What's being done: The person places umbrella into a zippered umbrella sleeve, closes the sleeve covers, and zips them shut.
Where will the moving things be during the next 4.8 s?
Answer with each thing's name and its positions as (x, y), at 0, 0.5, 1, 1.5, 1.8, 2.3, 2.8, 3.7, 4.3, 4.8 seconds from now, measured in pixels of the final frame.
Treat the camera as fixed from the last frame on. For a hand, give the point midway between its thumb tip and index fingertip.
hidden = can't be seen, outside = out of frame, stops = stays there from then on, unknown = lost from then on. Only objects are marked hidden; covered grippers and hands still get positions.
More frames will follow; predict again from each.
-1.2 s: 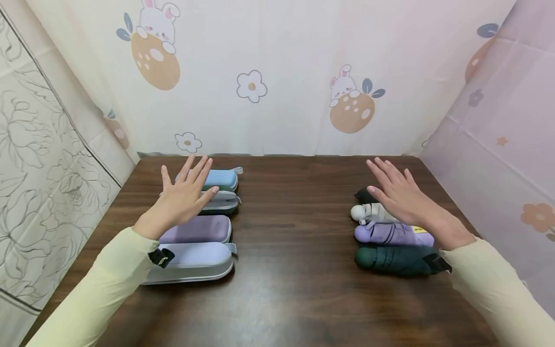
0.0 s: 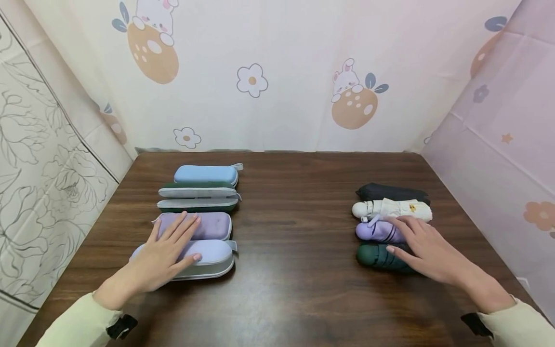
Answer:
light lavender oval zippered case: (184, 259) (184, 259) (183, 264) (183, 281) (198, 286) (238, 269) (268, 250) (286, 245) (289, 247) (291, 247)
dark green folded umbrella: (399, 258) (399, 258) (399, 258) (399, 258) (399, 258) (399, 258) (399, 258) (390, 261) (354, 255) (316, 237)
left hand: (207, 238) (207, 254) (206, 263) (210, 268) (222, 263) (251, 245) (277, 229) (286, 223) (291, 226) (293, 225)
right hand: (396, 235) (396, 257) (401, 262) (401, 263) (401, 262) (401, 262) (400, 261) (392, 261) (352, 247) (317, 225)

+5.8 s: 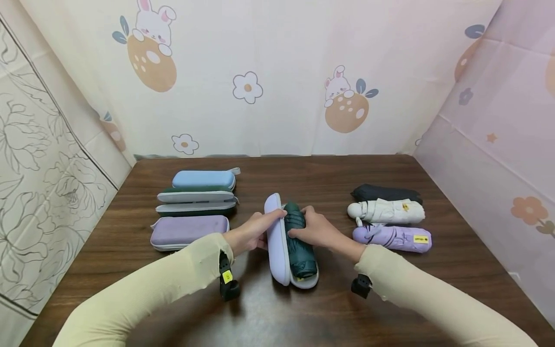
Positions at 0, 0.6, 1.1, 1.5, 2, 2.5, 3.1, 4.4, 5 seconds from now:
light lavender oval zippered case: (288, 242) (289, 241) (289, 242) (292, 243) (293, 244) (293, 245) (295, 238) (289, 214) (275, 208)
left hand: (286, 217) (288, 218) (287, 219) (293, 220) (292, 224) (290, 230) (297, 223) (291, 202) (275, 202)
right hand: (304, 223) (297, 224) (310, 217) (308, 229) (307, 229) (310, 229) (313, 224) (324, 217) (300, 237)

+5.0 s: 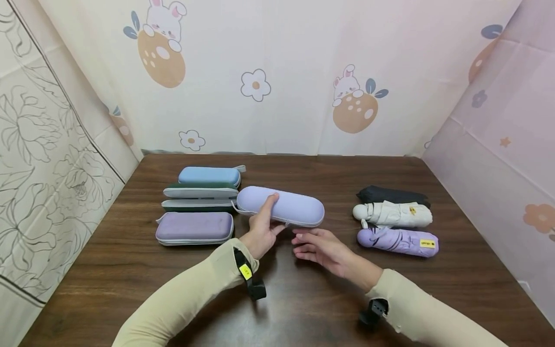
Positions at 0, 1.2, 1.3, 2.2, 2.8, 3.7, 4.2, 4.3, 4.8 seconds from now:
light lavender oval zippered case: (280, 207) (278, 209) (276, 208) (270, 207) (269, 206) (292, 226) (299, 248) (298, 248) (293, 263)
left hand: (280, 202) (278, 207) (276, 206) (270, 203) (267, 202) (292, 211) (308, 230) (310, 231) (310, 245)
right hand: (304, 237) (297, 234) (301, 233) (321, 228) (324, 214) (316, 211) (319, 199) (320, 198) (312, 205)

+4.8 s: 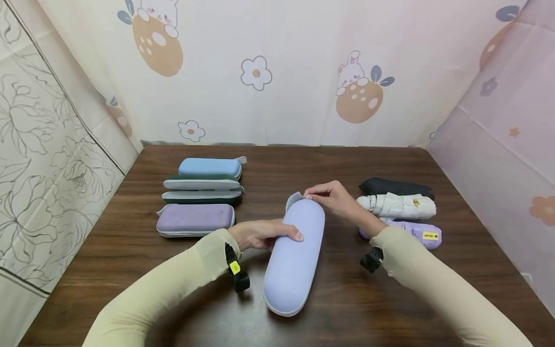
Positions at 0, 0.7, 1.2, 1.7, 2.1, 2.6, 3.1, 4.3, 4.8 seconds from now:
light lavender oval zippered case: (295, 256) (305, 269) (295, 250) (287, 242) (291, 232) (305, 195) (318, 162) stops
left hand: (313, 239) (323, 249) (309, 232) (298, 223) (300, 218) (305, 187) (318, 156) (325, 162) (323, 162)
right hand: (314, 198) (305, 212) (307, 209) (299, 238) (303, 238) (316, 201) (333, 164) (341, 165) (341, 165)

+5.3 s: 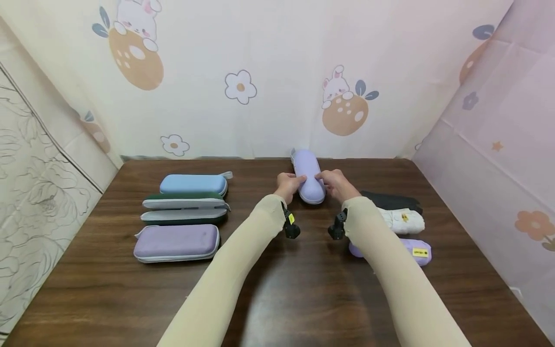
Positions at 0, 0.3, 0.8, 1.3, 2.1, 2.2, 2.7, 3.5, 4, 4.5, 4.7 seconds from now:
purple rectangular zippered case: (177, 243) (177, 243) (177, 243) (177, 243) (177, 243) (177, 243) (177, 243) (191, 250) (234, 257) (257, 259) (261, 260)
left hand: (310, 177) (309, 177) (277, 186) (202, 218) (183, 240) (183, 240) (184, 242) (196, 245) (230, 248) (254, 253) (260, 254)
right hand: (330, 176) (335, 173) (343, 177) (368, 201) (394, 248) stops

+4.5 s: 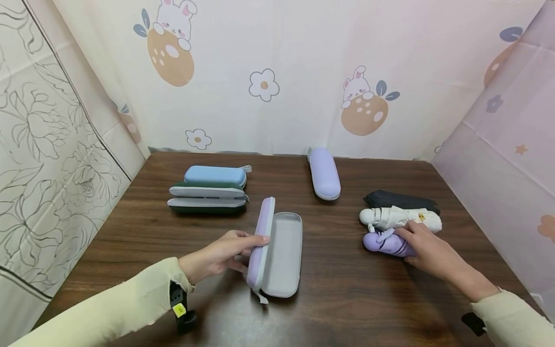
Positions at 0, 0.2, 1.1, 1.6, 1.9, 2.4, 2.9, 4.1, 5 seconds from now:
purple rectangular zippered case: (275, 250) (279, 251) (283, 252) (286, 252) (289, 251) (291, 250) (291, 249) (293, 245) (295, 246)
purple folded umbrella: (403, 246) (403, 246) (400, 244) (383, 247) (360, 245) (321, 247) (304, 246) stops
left hand: (272, 244) (278, 245) (281, 248) (287, 249) (290, 248) (292, 246) (290, 245) (294, 242) (296, 242)
right hand: (410, 248) (410, 248) (409, 246) (390, 246) (365, 246) (328, 242) (312, 245) (310, 236) (310, 239)

